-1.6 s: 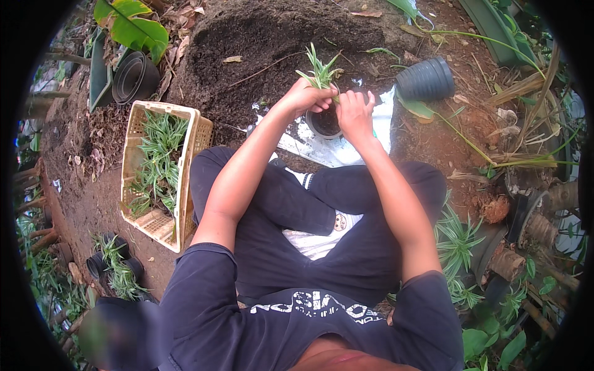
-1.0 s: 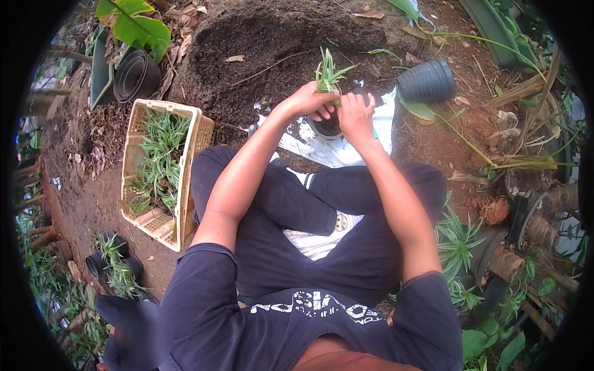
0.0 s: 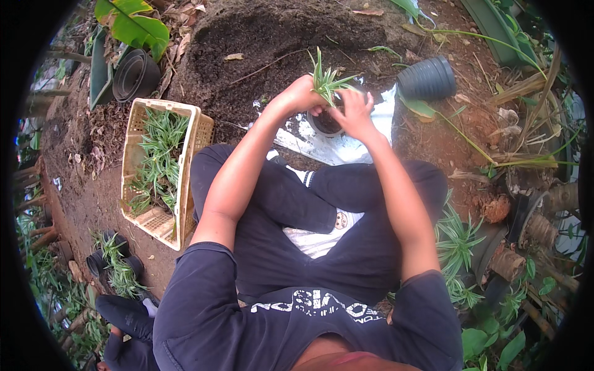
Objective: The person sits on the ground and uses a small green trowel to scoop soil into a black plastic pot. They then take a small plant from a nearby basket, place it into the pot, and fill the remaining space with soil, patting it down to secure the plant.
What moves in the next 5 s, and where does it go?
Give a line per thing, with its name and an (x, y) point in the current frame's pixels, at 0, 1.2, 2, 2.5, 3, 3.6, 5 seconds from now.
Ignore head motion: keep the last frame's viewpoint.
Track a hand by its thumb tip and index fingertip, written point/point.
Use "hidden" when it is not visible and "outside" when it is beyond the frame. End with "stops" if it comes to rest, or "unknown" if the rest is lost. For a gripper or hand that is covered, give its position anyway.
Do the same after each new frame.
small striped spider plant: (326, 86) (334, 101) stops
green-handled trowel: hidden (366, 116) (364, 112) (369, 108) (354, 89) (356, 67) (357, 71)
left hand: (330, 100)/(331, 99) (331, 111)/(329, 111) stops
right hand: (332, 106)/(338, 93) (369, 117)/(381, 112) (371, 127)/(372, 126) (378, 119)/(382, 119) (361, 96)/(361, 95) (365, 75)/(364, 71) (366, 78)/(361, 73)

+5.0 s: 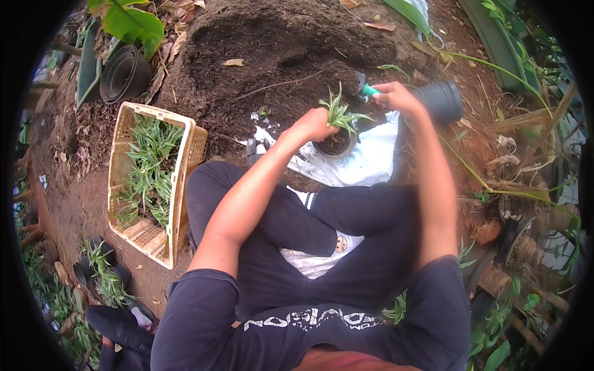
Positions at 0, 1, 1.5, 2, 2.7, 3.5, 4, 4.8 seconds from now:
small striped spider plant: (338, 116) (339, 116) (341, 117) (349, 127) (358, 132) (361, 135) (364, 144) (362, 145)
green-handled trowel: (365, 89) (382, 146) (370, 143) (391, 94) (318, 89) (351, 94) (356, 106) (361, 97)
left hand: (334, 130)/(330, 128) (337, 131)/(332, 131) (338, 131)/(335, 131) (344, 136)/(343, 129) (343, 139)/(342, 140) (345, 140)/(345, 139) (346, 144)/(346, 145) (344, 146)/(345, 146)
right hand: (374, 97)/(368, 91) (399, 154)/(395, 147) (384, 145)/(385, 143) (405, 101)/(404, 94) (328, 91)/(325, 89) (370, 96)/(360, 89) (381, 112)/(369, 100) (385, 101)/(374, 87)

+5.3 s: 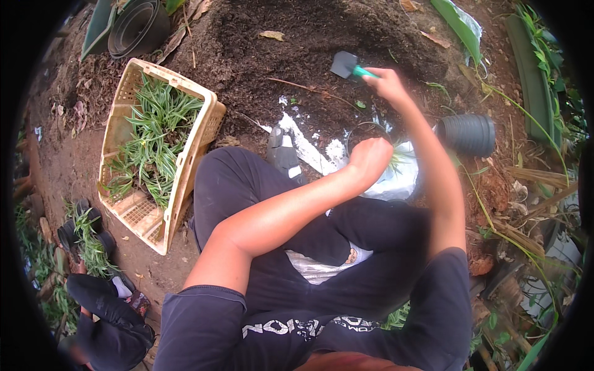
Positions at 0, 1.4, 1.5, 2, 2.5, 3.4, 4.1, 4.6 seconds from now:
small striped spider plant: (395, 158) (386, 136) (384, 135) (380, 131) (381, 131) (378, 136) stops
green-handled trowel: (354, 69) (416, 111) (424, 125) (422, 168) (410, 169) (397, 171) (404, 178) (405, 169)
left hand: (377, 154)/(377, 155) (377, 140)/(369, 137) (373, 140)/(368, 140) (372, 139)/(365, 135) (371, 138)/(365, 138) (368, 143)/(367, 133) (364, 140)/(359, 133) (368, 140)/(366, 133)
right hand: (363, 78)/(362, 71) (430, 122)/(424, 114) (437, 135)/(431, 127) (436, 180)/(430, 170) (426, 182)/(420, 171) (412, 179)/(405, 174) (419, 182)/(418, 181) (415, 177)/(418, 170)

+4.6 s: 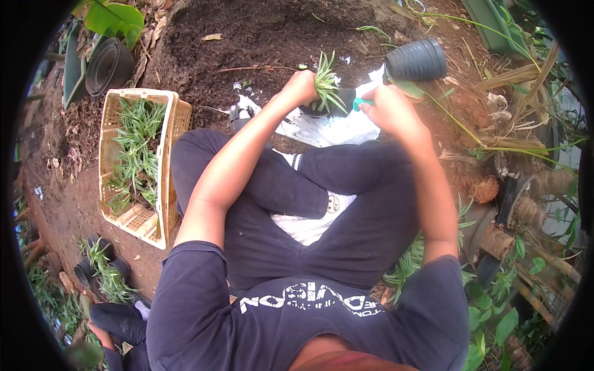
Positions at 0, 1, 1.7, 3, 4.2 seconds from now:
small striped spider plant: (324, 86) (317, 93) (311, 95) (335, 106) (317, 94)
green-handled trowel: (353, 102) (359, 89) (343, 82) (312, 69) (336, 76)
left hand: (319, 94)/(316, 90) (317, 101)/(317, 90) (309, 99)/(310, 93) (319, 107)/(325, 99) (318, 97)/(315, 91)
right hand: (363, 105)/(367, 100) (367, 87)/(371, 83) (354, 84)/(360, 75) (333, 63)/(331, 51) (342, 80)/(346, 68)

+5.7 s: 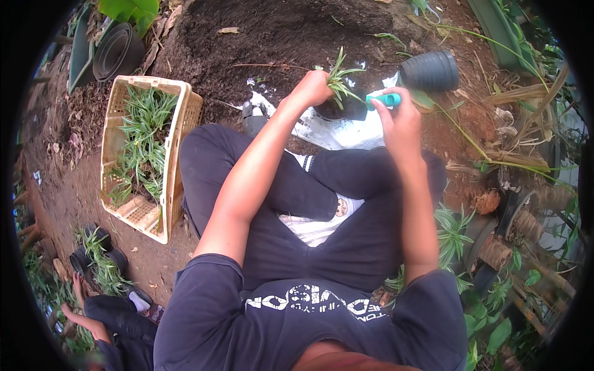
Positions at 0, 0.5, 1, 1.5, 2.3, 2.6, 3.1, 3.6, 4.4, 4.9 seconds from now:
small striped spider plant: (337, 81) (338, 77) (342, 75) (343, 73) (341, 70) (341, 71) (339, 72) (340, 74) (350, 80) (336, 97)
green-handled trowel: (365, 106) (339, 113) (334, 113) (329, 110) (337, 109) (341, 107) (352, 102) (345, 112) (391, 103) (341, 63)
left hand: (336, 91)/(331, 89) (338, 87)/(332, 88) (334, 87)/(330, 83) (341, 85)/(335, 84) (344, 85)/(334, 84) (345, 85)/(333, 84) (344, 85)/(330, 85) (344, 86)/(332, 85) (348, 91)/(341, 88) (351, 103)/(348, 101)
right hand: (374, 100)/(385, 94) (350, 125)/(351, 114) (341, 124)/(345, 113) (332, 125)/(337, 113) (342, 120)/(345, 108) (351, 114)/(353, 104) (370, 111)/(371, 99) (360, 117)/(359, 105) (412, 104)/(416, 95) (364, 54)/(362, 43)

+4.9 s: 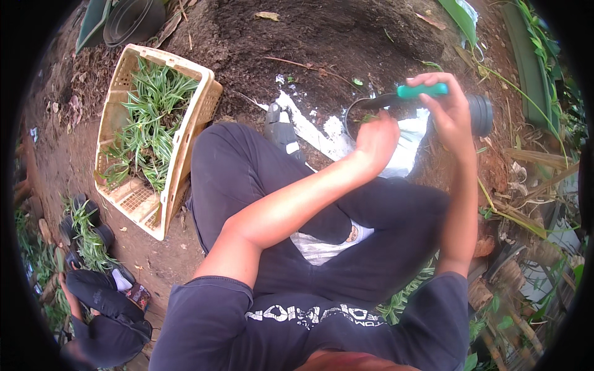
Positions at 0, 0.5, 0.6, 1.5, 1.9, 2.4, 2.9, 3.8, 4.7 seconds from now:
small striped spider plant: (371, 119) (371, 120) (371, 120) (372, 120) (372, 121) (372, 121) (372, 120) (381, 127) (375, 122)
green-handled trowel: (396, 95) (371, 101) (377, 99) (387, 95) (372, 102) (388, 100) (400, 102) (424, 118) (429, 132)
left hand: (385, 129)/(382, 126) (388, 136)/(385, 132) (389, 136)/(386, 131) (389, 135)/(386, 134) (389, 136)/(387, 133) (389, 135)/(386, 132) (386, 135)/(384, 131) (388, 127)/(385, 106) (358, 124)/(369, 112)
right hand: (423, 94)/(425, 82) (394, 106)/(392, 98) (402, 103)/(402, 96) (409, 99)/(411, 91) (397, 105)/(397, 97) (409, 103)/(410, 92) (421, 104)/(423, 92) (443, 125)/(449, 117) (446, 131)/(452, 129)

